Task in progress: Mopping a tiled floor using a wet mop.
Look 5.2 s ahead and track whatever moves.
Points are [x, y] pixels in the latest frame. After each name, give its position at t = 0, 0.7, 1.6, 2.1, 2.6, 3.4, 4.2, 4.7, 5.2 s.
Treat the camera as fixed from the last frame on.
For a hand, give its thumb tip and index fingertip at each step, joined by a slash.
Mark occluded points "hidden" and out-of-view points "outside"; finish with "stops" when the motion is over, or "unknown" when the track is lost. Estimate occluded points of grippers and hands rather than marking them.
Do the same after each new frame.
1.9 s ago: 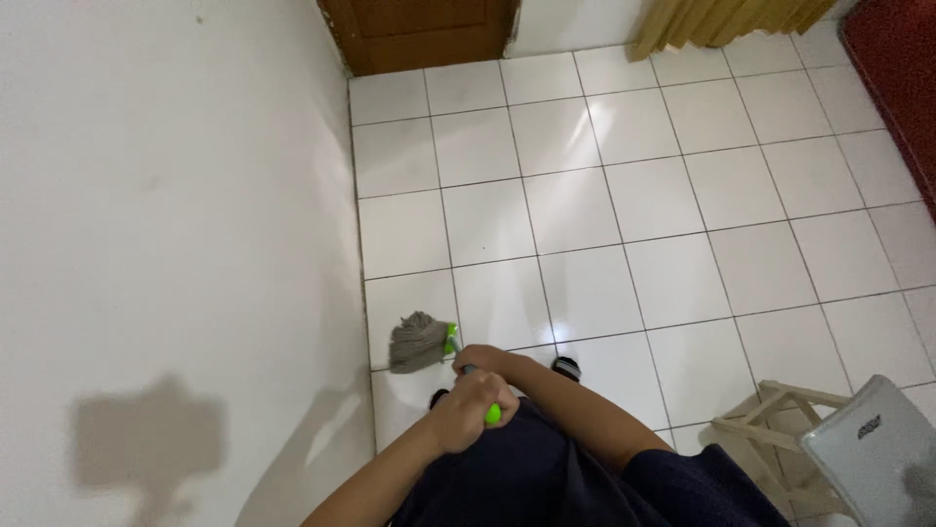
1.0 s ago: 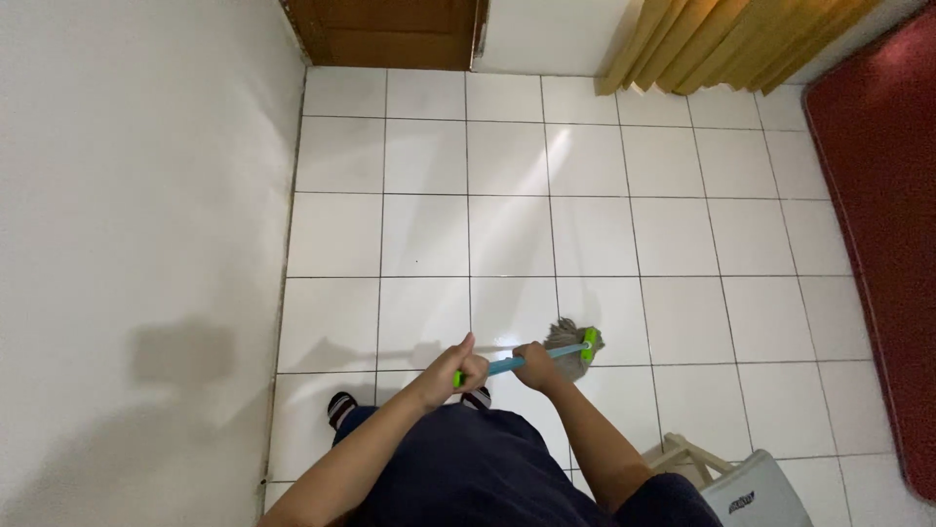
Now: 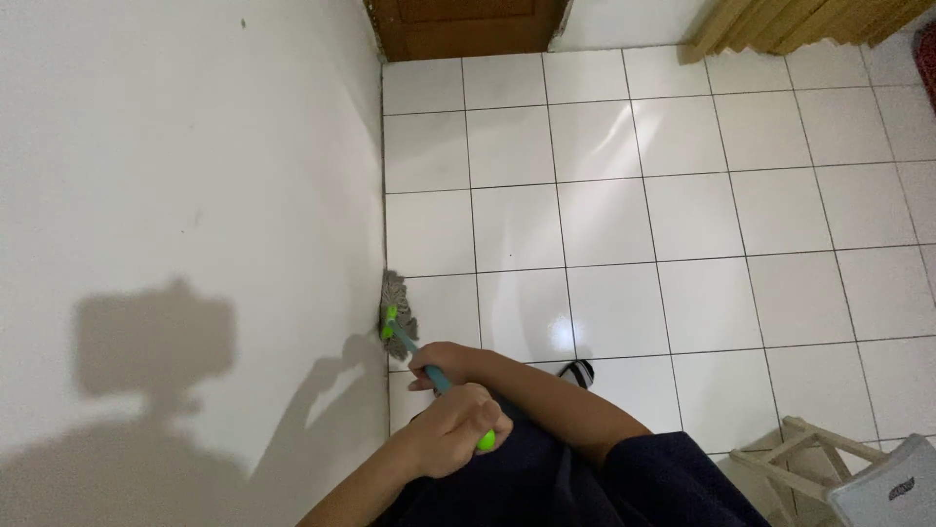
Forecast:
string mop with blue and green handle: [408, 344] [621, 287] [528, 249] [389, 244] [513, 241] [642, 229] [398, 199] [461, 204] [616, 207]
left hand: [498, 399]/[469, 453] [608, 258]/[591, 317] [459, 236]/[485, 294] [418, 237]/[442, 304] [472, 224]/[487, 284] [591, 190]/[575, 237] [466, 178]/[452, 238] [464, 175]/[464, 236] [557, 172]/[546, 222]
right hand: [413, 366]/[424, 369] [581, 316]/[586, 318] [488, 295]/[493, 292] [400, 301]/[413, 294] [498, 290]/[499, 288] [588, 263]/[593, 263] [407, 257]/[412, 253] [455, 255]/[454, 258] [567, 244]/[573, 243]

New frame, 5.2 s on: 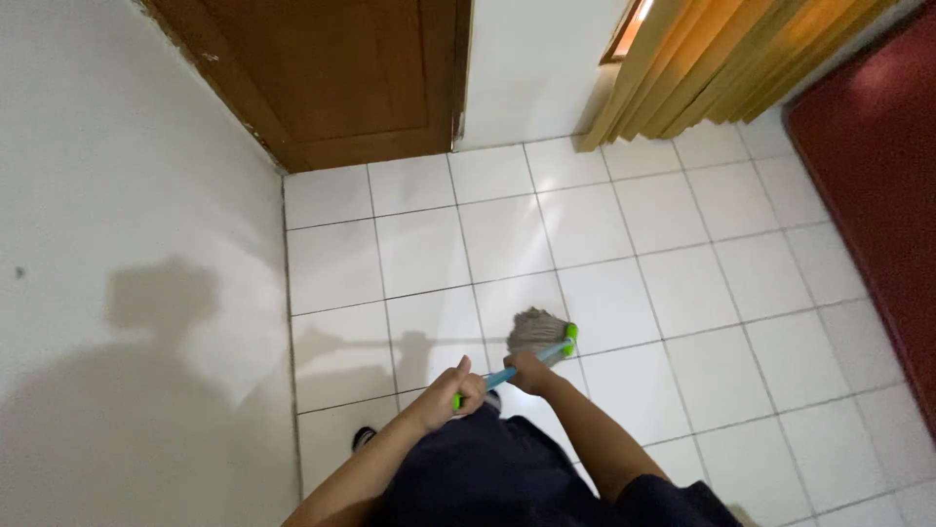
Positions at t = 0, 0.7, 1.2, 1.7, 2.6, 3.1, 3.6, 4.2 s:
string mop with blue and green handle: [543, 356] [461, 333] [305, 338] [379, 321] [524, 303] [356, 292] [301, 285] [495, 239]
left hand: [463, 359]/[458, 412] [373, 333]/[393, 384] [351, 342]/[340, 395] [376, 328]/[396, 373] [466, 305]/[442, 345] [360, 308]/[346, 352] [323, 315]/[299, 348] [494, 244]/[462, 268]
right hand: [503, 378]/[510, 376] [435, 365]/[437, 362] [329, 380]/[331, 371] [391, 358]/[402, 357] [489, 334]/[494, 336] [365, 339]/[358, 339] [318, 344]/[329, 338] [479, 289]/[488, 288]

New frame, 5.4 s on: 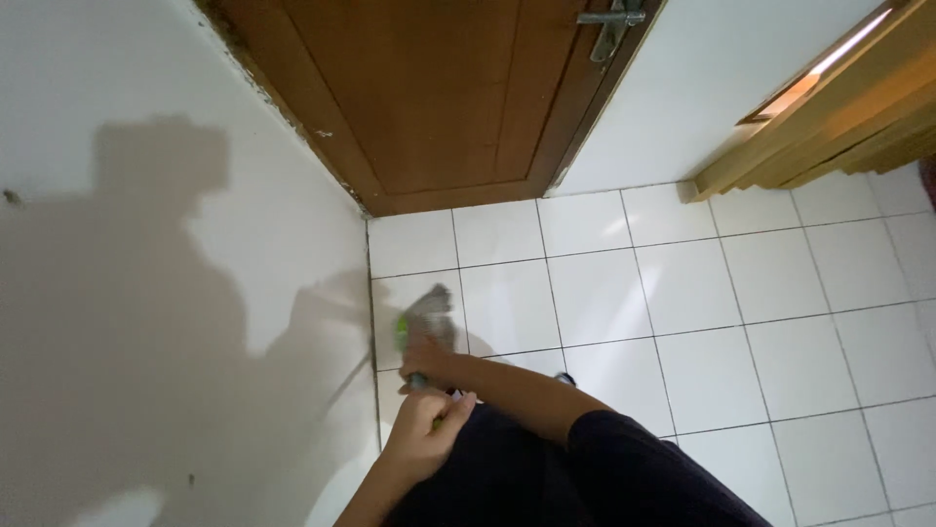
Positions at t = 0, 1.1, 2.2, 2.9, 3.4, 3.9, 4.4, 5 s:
string mop with blue and green handle: [411, 343] [635, 272] [401, 265] [507, 228] [644, 227] [555, 259] [423, 285] [571, 306]
left hand: [472, 403]/[444, 438] [642, 310]/[608, 328] [444, 318]/[431, 344] [563, 284]/[545, 301] [652, 266]/[624, 293] [530, 311]/[514, 333] [491, 335]/[471, 359] [683, 385]/[630, 408]
right hand: [401, 392]/[414, 378] [587, 302]/[596, 304] [392, 334]/[409, 323] [492, 284]/[507, 284] [602, 274]/[619, 276] [507, 322]/[521, 324] [415, 354]/[437, 343] [545, 359]/[565, 356]

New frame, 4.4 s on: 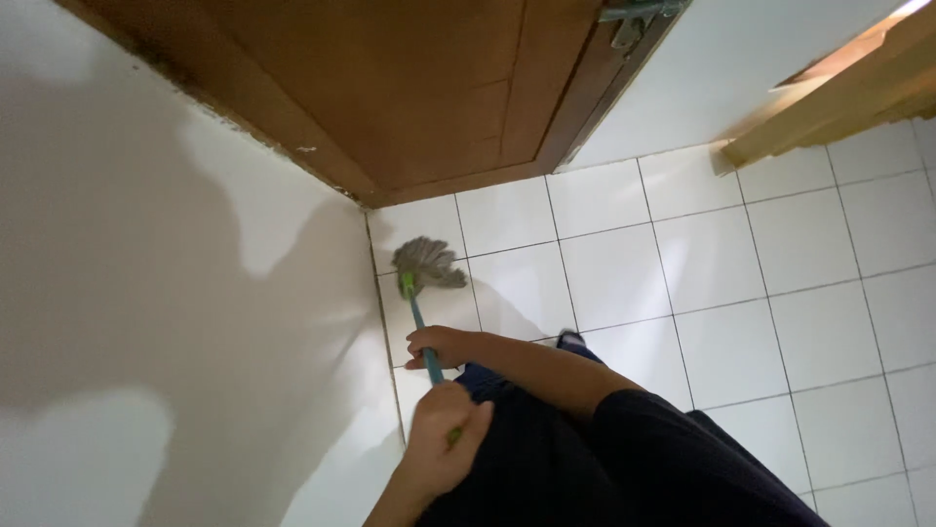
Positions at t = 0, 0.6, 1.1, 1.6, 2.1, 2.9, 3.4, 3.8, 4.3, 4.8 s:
string mop with blue and green handle: [417, 315] [576, 343] [696, 350] [534, 368] [394, 424] [646, 415] [639, 425] [474, 435] [402, 458] [586, 404]
left hand: [488, 410]/[466, 438] [691, 488]/[631, 495] [694, 451]/[646, 468] [532, 476]/[504, 510] outside outside outside outside outside outside
right hand: [409, 371]/[432, 358] [543, 372]/[564, 369] [617, 355]/[635, 361] [484, 385]/[503, 384] [412, 428]/[416, 426] [602, 412]/[605, 410] [563, 403]/[574, 403] [442, 442]/[455, 437] [400, 466]/[424, 462] [544, 407]/[555, 409]

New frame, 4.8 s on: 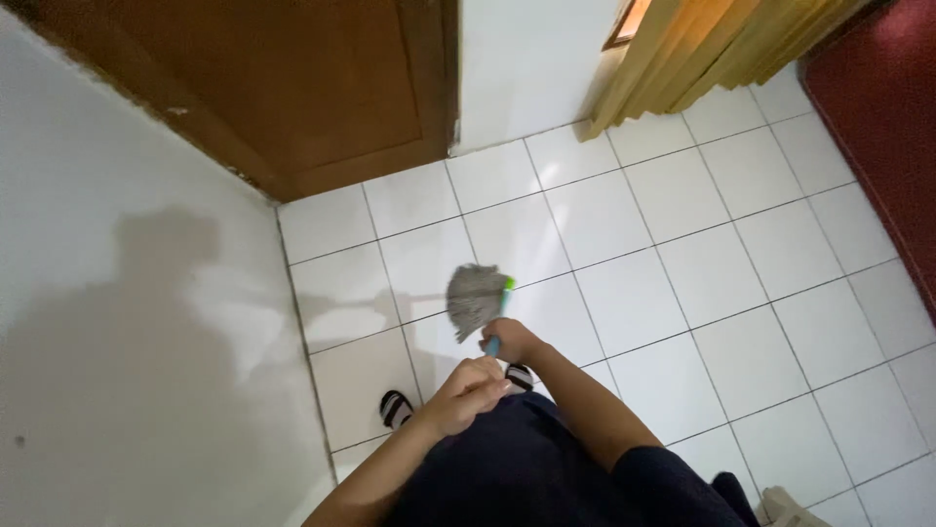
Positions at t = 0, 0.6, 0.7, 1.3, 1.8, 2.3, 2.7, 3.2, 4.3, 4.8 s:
string mop with blue and green handle: [500, 307] [564, 335] [546, 341] [339, 411] [340, 447] [534, 396] [598, 396] [456, 412] [468, 445] [596, 429]
left hand: [507, 384]/[480, 411] [518, 403]/[494, 430] [495, 410]/[482, 436] [364, 512]/outside outside [547, 491]/[506, 523] [555, 473]/[522, 511] [426, 521]/outside outside [580, 526]/outside
right hand: [481, 348]/[493, 349] [518, 367]/[528, 369] [499, 375]/[510, 377] [350, 447]/[367, 443] [368, 463]/[363, 449] [507, 412]/[522, 408] [545, 403]/[560, 403] [434, 440]/[442, 436] [458, 458]/[473, 450] [558, 439]/[558, 424]

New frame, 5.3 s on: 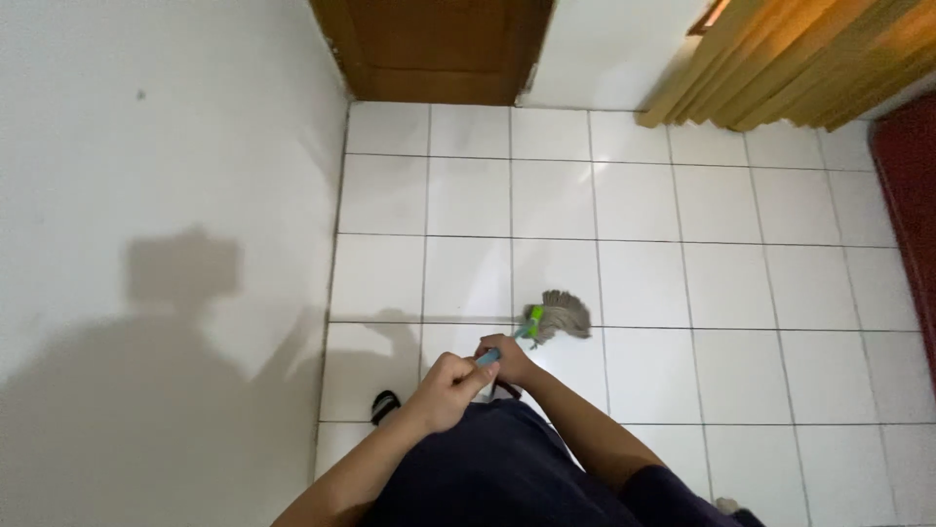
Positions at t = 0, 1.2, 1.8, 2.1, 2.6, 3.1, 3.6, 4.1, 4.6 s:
string mop with blue and green handle: [518, 332] [481, 392] [591, 408] [531, 402] [332, 425] [369, 450] [537, 451] [609, 477] [449, 491]
left hand: [496, 372]/[459, 408] [461, 450]/[437, 490] [520, 417]/[506, 477] [435, 435]/[455, 497] [335, 522]/outside outside outside [538, 485]/outside outside
right hand: [474, 366]/[476, 359] [455, 414]/[476, 416] [541, 425]/[547, 425] [486, 426]/[490, 429] [327, 461]/[345, 455] [376, 471]/[390, 467] [501, 462]/[513, 464] [546, 475]/[560, 478] [418, 508]/[425, 507]

